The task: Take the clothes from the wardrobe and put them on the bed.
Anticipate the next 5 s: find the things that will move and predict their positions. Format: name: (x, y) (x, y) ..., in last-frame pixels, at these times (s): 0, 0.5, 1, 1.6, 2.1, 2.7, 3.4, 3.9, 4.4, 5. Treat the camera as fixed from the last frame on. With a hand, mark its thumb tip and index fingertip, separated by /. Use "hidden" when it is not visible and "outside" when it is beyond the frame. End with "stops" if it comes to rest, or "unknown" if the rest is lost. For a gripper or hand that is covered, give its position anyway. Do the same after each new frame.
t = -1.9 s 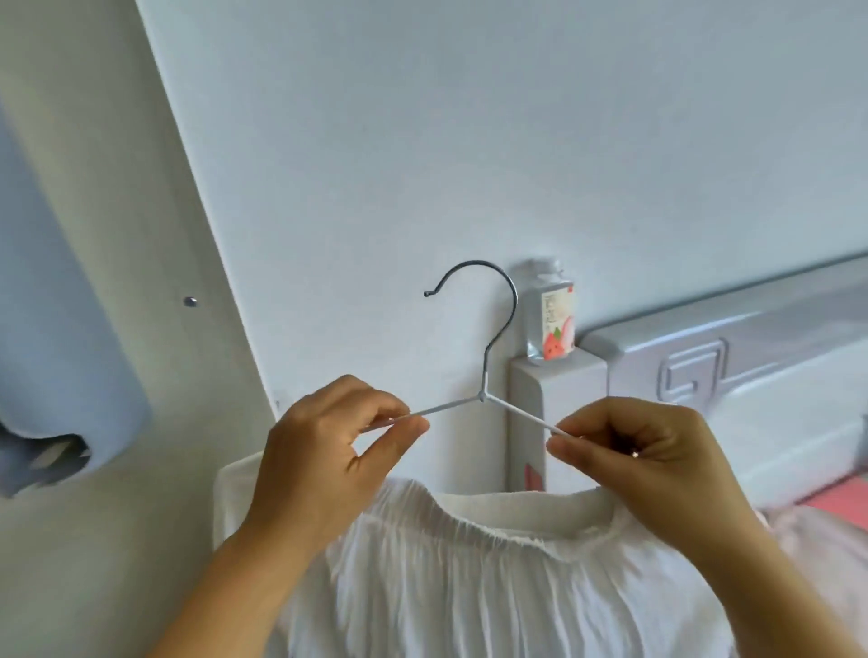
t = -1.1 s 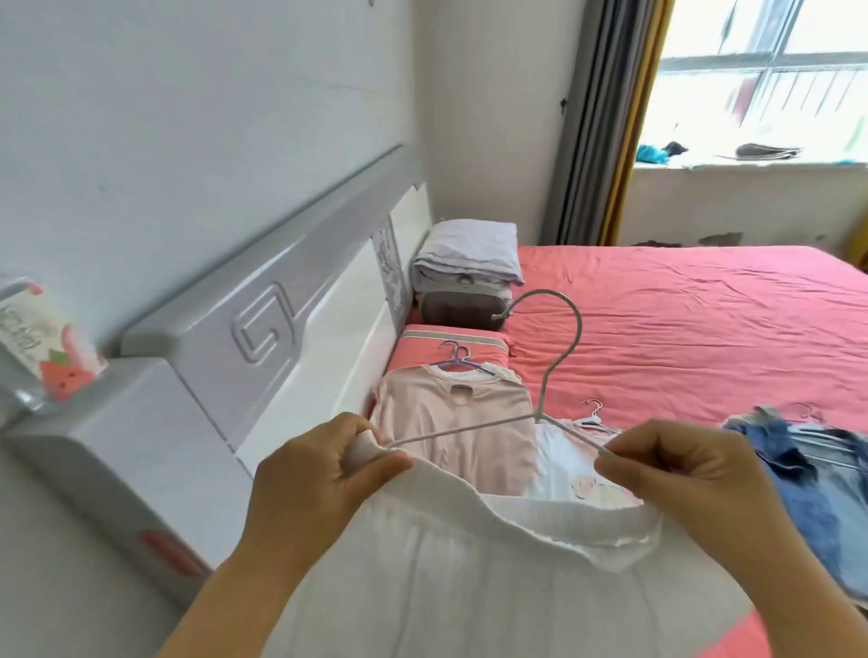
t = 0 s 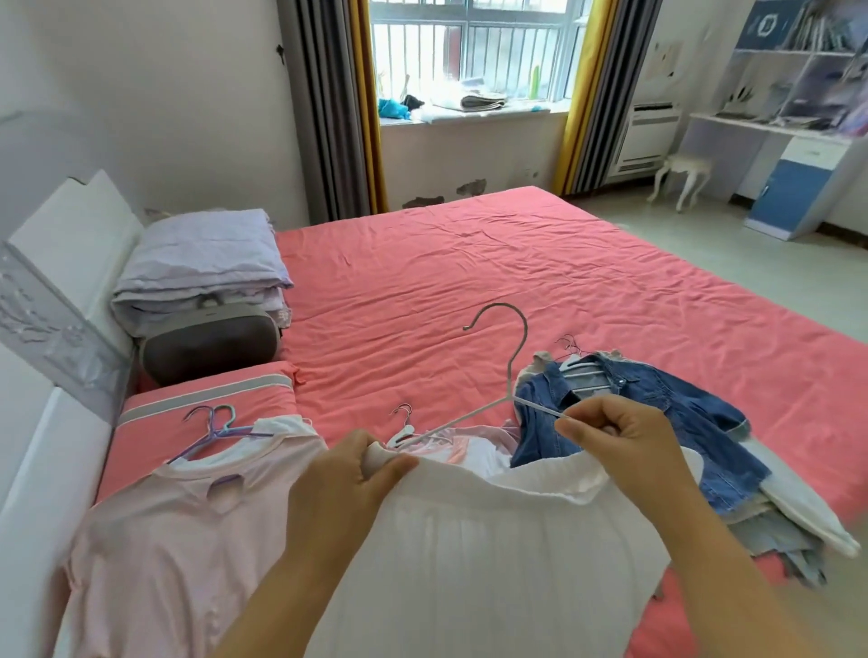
white skirt on wire hanger: (488, 570) (472, 500) (437, 488) (427, 507) (431, 535) (431, 535) hidden hidden hidden hidden
left hand: (411, 450)/(377, 466) (409, 396)/(386, 411) (384, 421)/(371, 429) (369, 459)/(361, 449) (417, 444)/(417, 438) (599, 592)/(605, 569) unknown
right hand: (554, 425)/(561, 426) (518, 381)/(515, 375) (451, 401)/(447, 397) (444, 441)/(442, 420) (461, 446)/(465, 426) (640, 633)/(675, 604) unknown

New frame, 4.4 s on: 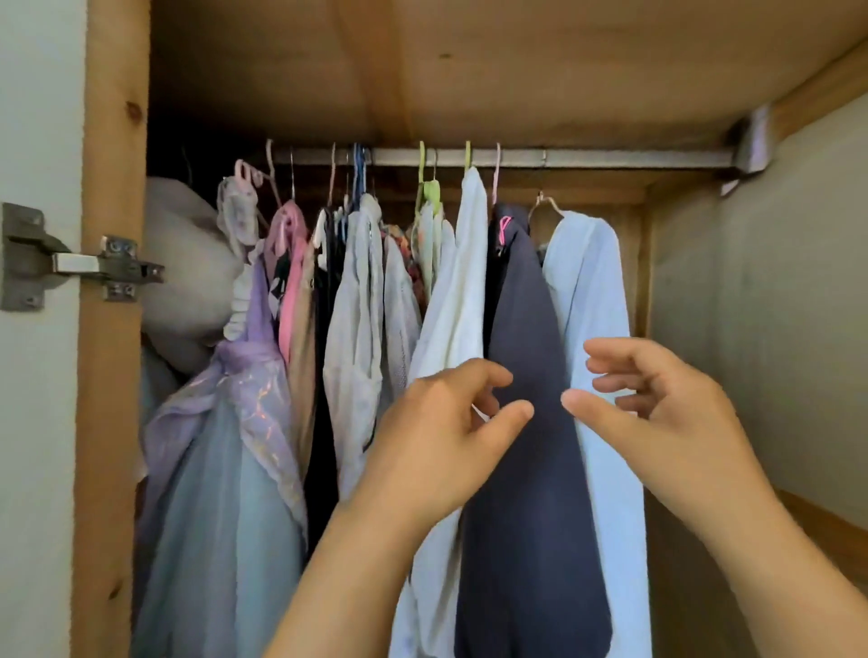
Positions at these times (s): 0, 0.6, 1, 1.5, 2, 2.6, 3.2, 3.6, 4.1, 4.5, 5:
white shirt over black top on hanger: (597, 407) (597, 407) (583, 317) (578, 324) (590, 324) (702, 442) outside outside hidden hidden hidden
left hand: (533, 402)/(519, 378) (583, 252)/(566, 225) (565, 246)/(548, 204) (548, 258)/(530, 211) (556, 273)/(556, 227) (664, 322)/(666, 285) (677, 429)/(654, 455) outside unknown
right hand: (562, 393)/(576, 345) (569, 232)/(583, 197) (546, 227)/(567, 222) (568, 249)/(579, 243) (615, 246)/(619, 251) (785, 348)/(807, 361) outside unknown

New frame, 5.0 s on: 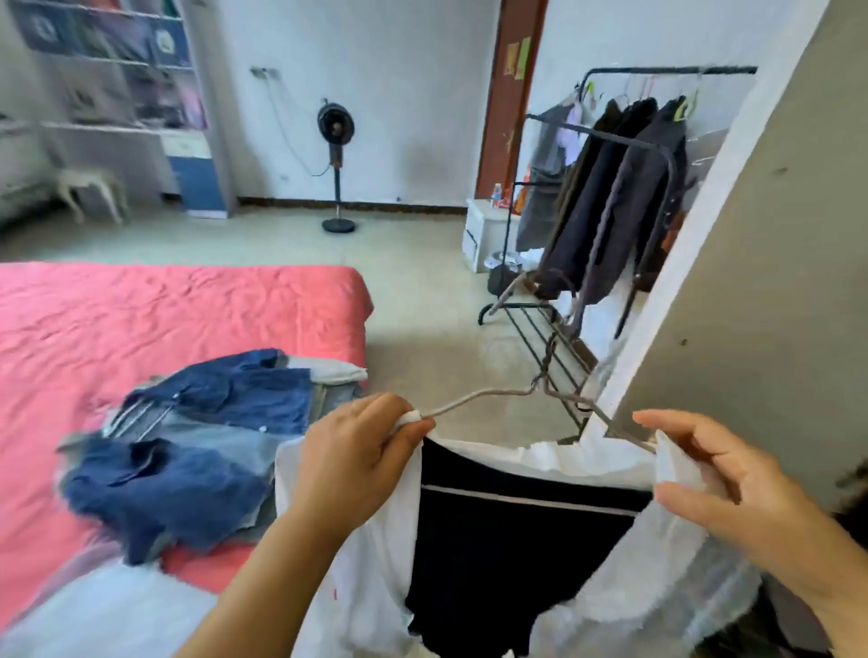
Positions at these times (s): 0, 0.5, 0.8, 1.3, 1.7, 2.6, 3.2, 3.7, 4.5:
white shirt over black top on hanger: (509, 563) (348, 491) (313, 426) (277, 377) (238, 372) (194, 464) (194, 452) (226, 462) (226, 462)
left hand: (424, 416)/(399, 431) (190, 410)/(178, 445) (173, 360)/(163, 392) (158, 321)/(147, 348) (125, 333)/(129, 337) (91, 444)/(84, 446) (103, 415)/(83, 431) (140, 387)/(126, 384) (366, 414)/(365, 402)
right hand: (638, 500)/(635, 418) (403, 353)/(398, 350) (341, 300)/(343, 290) (289, 257)/(285, 250) (228, 283)/(225, 277) (169, 386)/(168, 383) (175, 379)/(172, 369) (196, 356)/(190, 347) (402, 422)/(406, 402)

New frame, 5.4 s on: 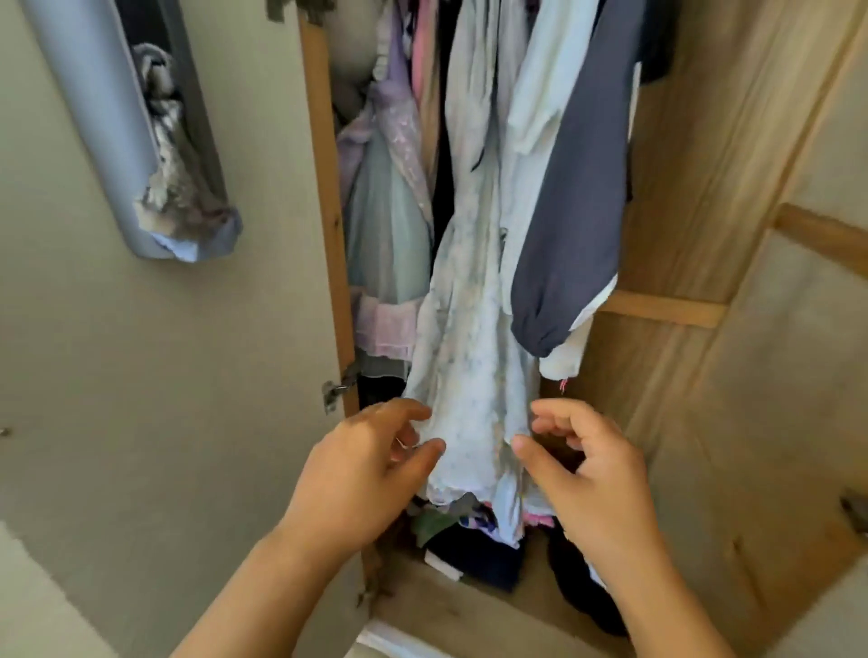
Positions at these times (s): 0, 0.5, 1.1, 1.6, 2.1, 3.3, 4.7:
navy and white jacket on pink hanger: (580, 190) (580, 190) (580, 190) (631, 45) (661, 41) (781, 313) (409, 642)
left hand: (448, 439)/(436, 410) (577, 134)/(569, 118) outside outside outside (713, 79)/(700, 18) (216, 425)/(202, 423)
right hand: (507, 441)/(521, 416) (607, 135)/(625, 106) outside outside outside outside (563, 514)/(547, 536)

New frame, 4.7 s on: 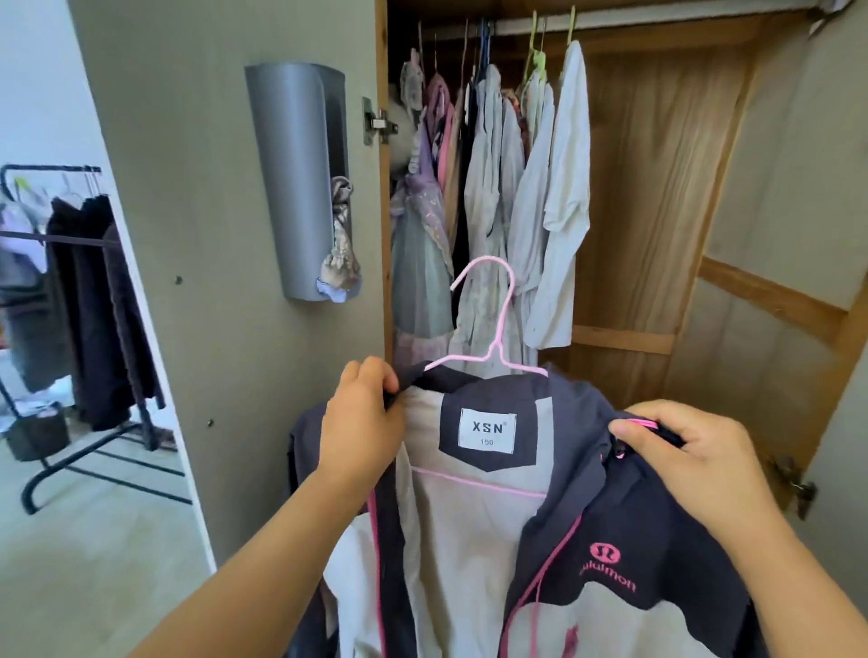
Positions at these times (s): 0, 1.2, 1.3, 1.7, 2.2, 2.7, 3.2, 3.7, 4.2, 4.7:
navy and white jacket on pink hanger: (502, 556) outside outside outside outside outside outside outside outside outside
right hand: (613, 423)/(611, 424) outside outside outside outside unknown

